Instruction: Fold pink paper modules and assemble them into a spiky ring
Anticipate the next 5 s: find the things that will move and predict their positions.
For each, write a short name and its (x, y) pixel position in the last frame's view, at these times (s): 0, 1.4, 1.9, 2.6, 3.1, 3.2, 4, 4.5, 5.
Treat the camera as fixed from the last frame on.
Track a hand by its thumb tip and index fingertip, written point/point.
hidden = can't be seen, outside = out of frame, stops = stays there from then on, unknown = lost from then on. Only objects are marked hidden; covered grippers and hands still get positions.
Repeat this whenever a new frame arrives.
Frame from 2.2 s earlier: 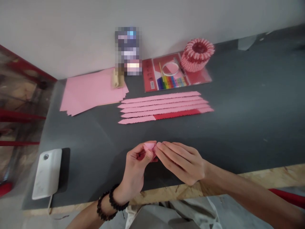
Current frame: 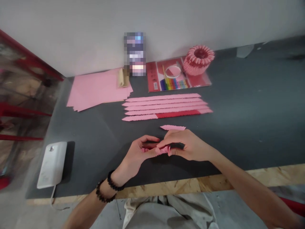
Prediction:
spiky pink interlocked paper module assembly: (158, 151) (154, 143) (159, 142) (161, 142) (153, 149) (155, 146) (157, 150) (154, 147) (151, 146)
left hand: (161, 148)/(158, 141) (149, 146)/(155, 143) (154, 147)/(156, 135) (157, 146)/(163, 140) (147, 159)/(151, 144) (151, 155)/(154, 141) (159, 134)/(162, 140) (149, 131)/(151, 130) (146, 131)/(140, 121)
right hand: (165, 151)/(157, 148) (159, 144)/(154, 142) (163, 148)/(162, 138) (175, 144)/(165, 143) (169, 138)/(162, 140) (167, 132)/(162, 131) (174, 130)/(167, 122) (166, 160)/(157, 146) (156, 170)/(151, 163)

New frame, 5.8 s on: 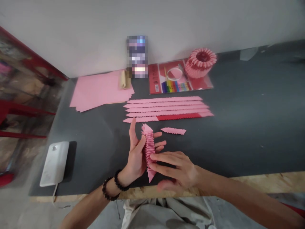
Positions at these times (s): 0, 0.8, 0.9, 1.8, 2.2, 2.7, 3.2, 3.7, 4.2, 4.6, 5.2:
spiky pink interlocked paper module assembly: (150, 151) (148, 147) (149, 146) (150, 145) (150, 144) (156, 156) (156, 158) (152, 152) (146, 149) (148, 150) (146, 148)
left hand: (148, 134)/(136, 122) (144, 133)/(141, 128) (144, 133)/(142, 132) (144, 134)/(144, 135) (144, 134)/(144, 133) (153, 138)/(154, 141) (151, 137)/(155, 143) (150, 132)/(152, 139) (140, 133)/(146, 134) (145, 135)/(148, 136) (141, 129)/(143, 137)
right hand: (157, 189)/(151, 167) (155, 166)/(151, 165) (156, 164)/(151, 162) (156, 161)/(150, 161) (155, 162)/(150, 164) (161, 146)/(157, 138) (158, 148)/(157, 147) (164, 143)/(157, 138) (154, 168)/(153, 170) (157, 167)/(155, 169) (158, 167)/(152, 168)

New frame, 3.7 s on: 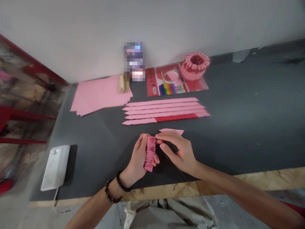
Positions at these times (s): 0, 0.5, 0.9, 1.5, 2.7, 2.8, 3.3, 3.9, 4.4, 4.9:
spiky pink interlocked paper module assembly: (151, 153) (145, 150) stops
left hand: (149, 134)/(151, 140) (139, 135)/(145, 136) (143, 136)/(146, 137) (139, 131)/(142, 139) (138, 135)/(142, 143) (138, 134)/(143, 142) (142, 136)/(143, 143) (140, 137)/(143, 142) (140, 136)/(143, 142) (135, 136)/(140, 141)
right hand: (162, 144)/(155, 138) (153, 168)/(152, 170) (156, 167)/(154, 169) (157, 168)/(151, 168) (154, 173)/(151, 169) (155, 172)/(151, 168) (155, 170)/(150, 166) (153, 175)/(150, 172) (154, 173)/(151, 170) (155, 172)/(150, 168)

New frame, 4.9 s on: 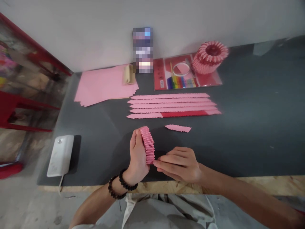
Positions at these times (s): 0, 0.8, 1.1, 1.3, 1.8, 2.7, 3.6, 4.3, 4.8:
spiky pink interlocked paper module assembly: (149, 145) (151, 146) (151, 147) (152, 147) (152, 147) (155, 149) (157, 150) (159, 152) (159, 153)
left hand: (139, 130)/(145, 135) (141, 130)/(147, 137) (142, 129)/(148, 134) (142, 129)/(149, 133) (143, 130)/(150, 132) (144, 131)/(152, 135) (146, 132)/(155, 136) (147, 133)/(157, 136) (149, 135)/(158, 138)
right hand: (159, 167)/(155, 164) (159, 165)/(155, 160) (160, 164)/(156, 159) (161, 163)/(157, 159) (162, 162)/(157, 158) (165, 159)/(160, 155) (164, 157)/(161, 154) (167, 154)/(162, 151) (167, 152)/(163, 150)

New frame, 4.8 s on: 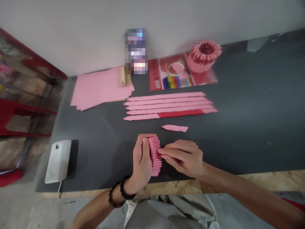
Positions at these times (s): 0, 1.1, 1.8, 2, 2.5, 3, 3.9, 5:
spiky pink interlocked paper module assembly: (156, 155) (157, 157) (162, 158) (162, 156) (161, 164) (158, 166) (155, 157) (161, 139)
left hand: (145, 137)/(155, 139) (147, 140)/(157, 140) (158, 140)/(165, 141) (160, 141)/(162, 134) (173, 152)/(169, 149) (173, 160)/(169, 156) (166, 144)/(165, 142) (158, 139)/(156, 133)
right hand: (163, 154)/(159, 152) (166, 150)/(160, 149) (169, 135)/(163, 134) (167, 136)/(159, 132) (165, 142)/(163, 142) (163, 148)/(166, 150) (170, 133)/(163, 132) (168, 134)/(165, 123)

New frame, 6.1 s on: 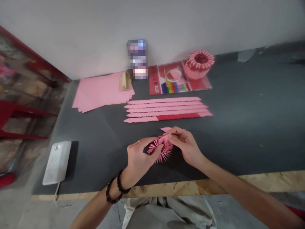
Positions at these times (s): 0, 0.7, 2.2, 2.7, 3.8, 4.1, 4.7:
left hand: (159, 144)/(159, 140) (160, 145)/(160, 143) (158, 144)/(159, 143) (157, 143)/(158, 142) (156, 144)/(159, 138) (156, 145)/(157, 138) (158, 145)/(161, 134)

